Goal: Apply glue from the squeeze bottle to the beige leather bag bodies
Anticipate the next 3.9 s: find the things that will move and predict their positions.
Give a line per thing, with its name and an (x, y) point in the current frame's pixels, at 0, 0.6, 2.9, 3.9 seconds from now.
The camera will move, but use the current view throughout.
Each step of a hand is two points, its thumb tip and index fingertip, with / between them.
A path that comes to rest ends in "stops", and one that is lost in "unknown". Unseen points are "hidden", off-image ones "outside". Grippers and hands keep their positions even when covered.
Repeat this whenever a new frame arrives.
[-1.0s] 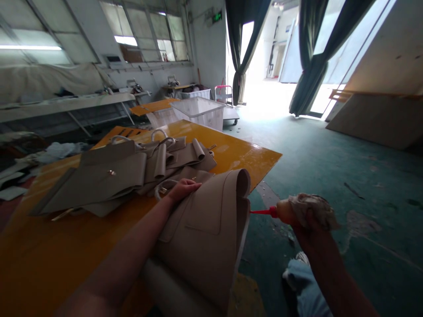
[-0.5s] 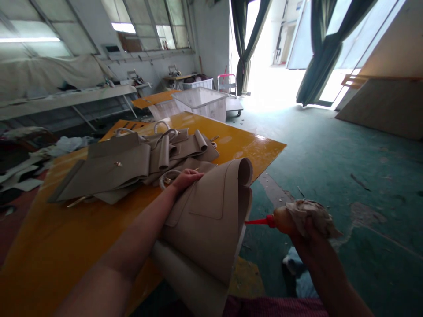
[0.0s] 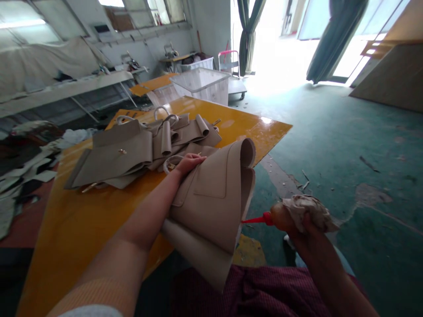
squeeze glue bottle with red nozzle and rag wrap: (286, 217) (275, 242) (295, 205) (311, 227)
beige leather bag body: (210, 204) (212, 196) hidden (214, 193)
right hand: (303, 208)/(298, 203) (292, 232)/(287, 230) (305, 197)/(309, 192) (327, 218)/(319, 209)

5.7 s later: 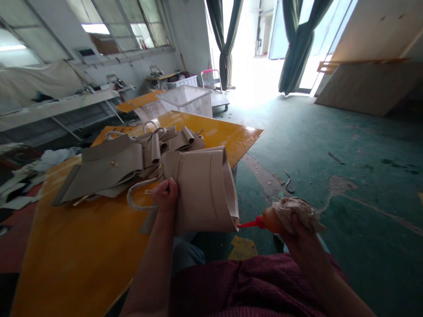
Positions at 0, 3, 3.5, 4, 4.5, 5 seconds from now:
squeeze glue bottle with red nozzle and rag wrap: (278, 218) (283, 219) (274, 211) (249, 240) (290, 197) (261, 163)
beige leather bag body: (200, 191) (198, 180) (209, 194) (198, 196) (191, 198) (189, 198)
left hand: (171, 179)/(168, 194) (190, 194)/(191, 177) (177, 226)/(179, 233) unknown
right hand: (288, 213)/(287, 205) (310, 206)/(285, 188) (299, 199)/(278, 186) (272, 227)/(256, 210) (307, 186)/(295, 184) (271, 156)/(269, 154)

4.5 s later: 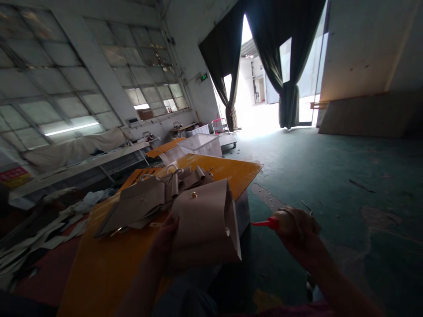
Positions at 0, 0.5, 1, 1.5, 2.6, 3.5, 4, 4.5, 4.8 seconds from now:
squeeze glue bottle with red nozzle and rag wrap: (286, 222) (260, 193) (256, 194) (259, 205) (266, 243) (279, 262) (293, 252) (298, 230) (289, 228)
beige leather bag body: (202, 225) (200, 225) (200, 228) (199, 226) (200, 226) (202, 225) (211, 208) (220, 202) (219, 217)
left hand: (184, 219)/(181, 211) (180, 221)/(178, 211) (178, 221)/(177, 213) (178, 221)/(177, 214) (179, 225)/(178, 214) (179, 210)/(182, 203) (200, 172)/(198, 174) (196, 189)/(198, 193) (195, 209)/(197, 211)
right hand: (295, 211)/(289, 211) (265, 186)/(266, 185) (258, 187)/(261, 184) (262, 198)/(264, 195) (270, 231)/(270, 228) (284, 250)/(281, 243) (299, 242)/(296, 236) (305, 224)/(301, 219) (297, 223)/(292, 218)

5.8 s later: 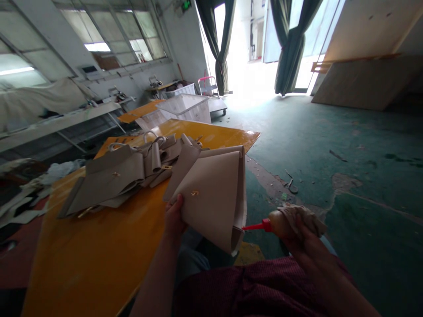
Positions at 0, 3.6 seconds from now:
right hand: (286, 210)/(293, 212) (304, 220)/(298, 216)

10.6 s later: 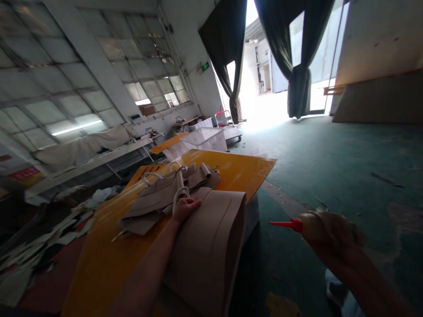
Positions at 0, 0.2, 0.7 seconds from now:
squeeze glue bottle with red nozzle and rag wrap: (316, 227) (299, 211) (286, 194)
beige leather bag body: (205, 249) (215, 242) (216, 240)
left hand: (203, 201)/(193, 210) (214, 200)/(204, 207) (214, 198)/(204, 205)
right hand: (325, 214)/(317, 209) (310, 201)/(306, 198) (292, 186)/(291, 183)

